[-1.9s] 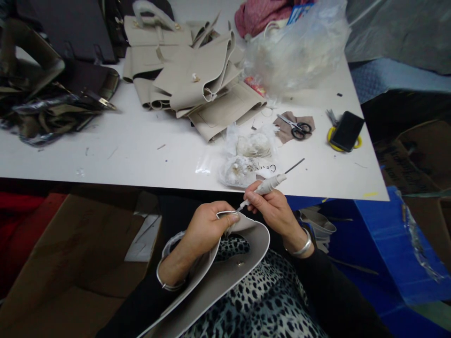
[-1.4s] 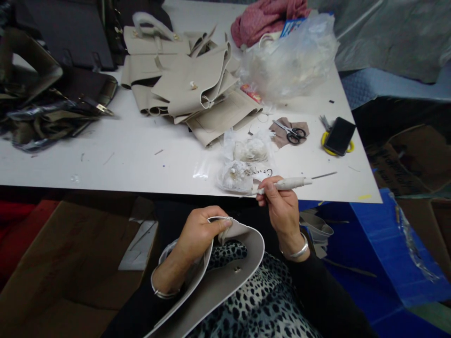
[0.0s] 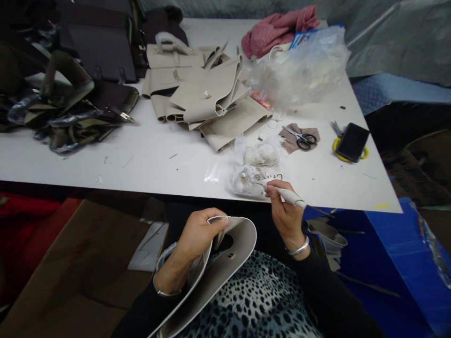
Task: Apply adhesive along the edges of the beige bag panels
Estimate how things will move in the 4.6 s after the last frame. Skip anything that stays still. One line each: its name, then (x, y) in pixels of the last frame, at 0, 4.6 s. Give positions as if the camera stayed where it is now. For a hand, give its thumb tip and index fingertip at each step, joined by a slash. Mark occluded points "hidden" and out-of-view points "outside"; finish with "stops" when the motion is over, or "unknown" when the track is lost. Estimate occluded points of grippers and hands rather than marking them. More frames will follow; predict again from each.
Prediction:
white adhesive applicator tool: (288, 195) (208, 293)
beige bag panel with clasp: (210, 272) (18, 311)
left hand: (231, 221)/(229, 224) outside
right hand: (270, 188)/(266, 189) (170, 296)/(187, 281)

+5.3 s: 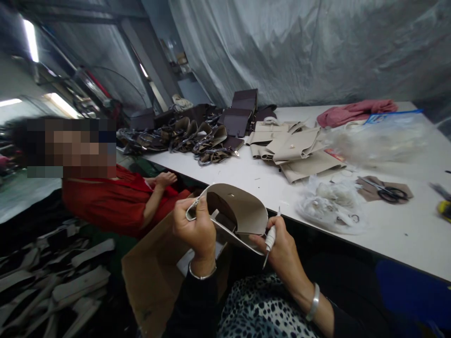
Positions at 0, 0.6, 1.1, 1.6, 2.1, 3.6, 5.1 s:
white adhesive applicator tool: (271, 238) (285, 243) (283, 254) (287, 246) (288, 243) (293, 227) (367, 222)
beige bag panel with clasp: (229, 218) (234, 222) (233, 239) (236, 236) (237, 238) (239, 262) (282, 249)
left hand: (201, 198)/(198, 204) (200, 210)/(198, 214) (195, 226)/(194, 237) (199, 232)/(198, 241) (205, 240)/(203, 245) (274, 228)/(281, 219) (311, 228)/(312, 232)
right hand: (254, 234)/(266, 229) (268, 235)/(277, 237) (260, 245)/(268, 245) (267, 233)/(275, 236) (268, 232)/(277, 234) (277, 217)/(282, 222) (342, 209)/(342, 213)

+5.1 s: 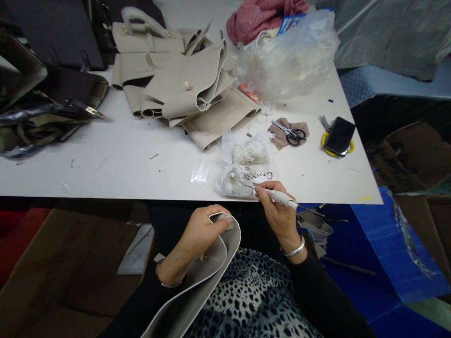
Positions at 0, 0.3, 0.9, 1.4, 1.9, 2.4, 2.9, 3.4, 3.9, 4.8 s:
white adhesive applicator tool: (279, 197) (276, 198) (282, 201) (276, 210) (272, 212) (287, 196) (276, 198) (268, 197) (257, 202) (263, 226)
beige bag panel with clasp: (197, 277) (196, 279) (196, 286) (197, 293) (208, 283) (191, 277) (185, 279) (180, 284) (182, 290) (181, 296)
left hand: (230, 219)/(232, 221) (231, 220)/(232, 222) (234, 224)/(234, 224) (238, 228)/(238, 228) (239, 230)/(237, 235) (222, 217)/(219, 222) (219, 217)/(217, 218) (219, 222)/(213, 224) (221, 224)/(216, 224) (224, 222)/(218, 224)
right hand: (258, 189)/(258, 191) (254, 190)/(256, 192) (262, 199)/(257, 204) (255, 211)/(251, 215) (249, 215)/(247, 221) (268, 188)/(264, 189) (258, 190)/(254, 191) (247, 200)/(244, 206) (234, 207)/(234, 212) (237, 224)/(234, 225)

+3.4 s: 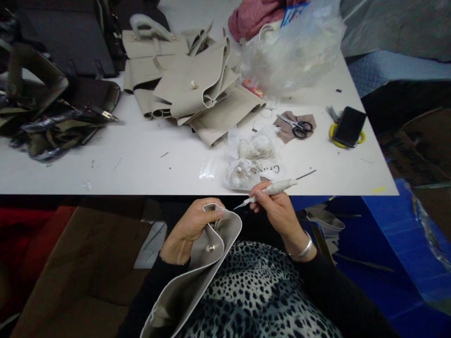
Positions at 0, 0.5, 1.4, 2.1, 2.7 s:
white adhesive applicator tool: (275, 188) (265, 193) (271, 216) (307, 258) (279, 246)
beige bag panel with clasp: (194, 269) (195, 275) (195, 280) (212, 277) (207, 298)
left hand: (227, 213)/(222, 216) (230, 215)/(225, 216) (233, 213)/(227, 215) (247, 221)/(240, 218) (245, 231)/(237, 227)
right hand: (255, 190)/(252, 198) (242, 198)/(242, 204) (246, 214)/(243, 215) (291, 237)/(281, 227) (256, 236)/(265, 231)

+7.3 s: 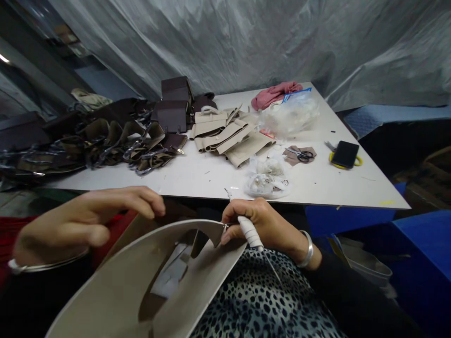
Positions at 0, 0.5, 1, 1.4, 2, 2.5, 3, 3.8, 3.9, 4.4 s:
white adhesive applicator tool: (249, 231) (250, 219) (253, 215) (264, 205) (303, 191) (294, 190) (289, 187) stops
beige bag panel with clasp: (155, 282) (205, 268) (212, 263) (207, 248) (219, 248) (225, 240) (229, 237) (229, 236) (228, 237) (229, 240)
right hand: (218, 241)/(226, 232) (232, 220)/(240, 218) (236, 215)/(241, 215) (245, 196)/(248, 194) (296, 178)/(283, 176) (276, 184)/(279, 186) (276, 182)/(275, 185) (273, 183)/(273, 187) (273, 184)/(273, 187) (275, 186)/(273, 193)

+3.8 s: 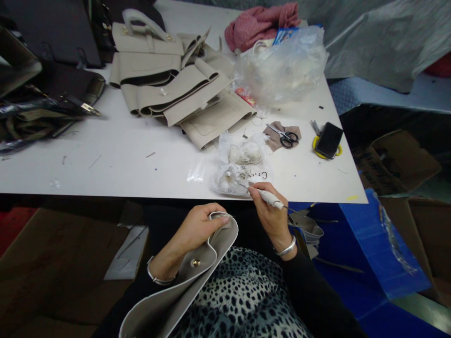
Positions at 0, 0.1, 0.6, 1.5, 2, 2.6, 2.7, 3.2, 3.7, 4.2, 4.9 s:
white adhesive applicator tool: (268, 197) (268, 199) (271, 199) (265, 204) (257, 206) (271, 194) (268, 197) (260, 196) (250, 201) (253, 217) (284, 245)
beige bag panel with clasp: (183, 280) (182, 281) (185, 286) (186, 288) (192, 285) (175, 275) (174, 275) (173, 283) (174, 286) (173, 289) (178, 312)
left hand: (229, 218)/(227, 220) (228, 218)/(227, 221) (230, 220)/(229, 222) (231, 224)/(231, 225) (234, 230)/(233, 232) (212, 208)/(210, 210) (211, 209)/(209, 210) (215, 217)/(209, 218) (217, 220)/(212, 219) (219, 218)/(213, 217) (229, 232)/(221, 229)
right hand: (252, 190)/(250, 192) (252, 190)/(250, 192) (254, 196)/(251, 202) (246, 205)/(245, 212) (236, 213)/(241, 220) (255, 187)/(251, 190) (252, 189)/(249, 192) (240, 198)/(239, 203) (230, 205)/(230, 211) (229, 219)/(227, 221) (265, 229)/(256, 220)

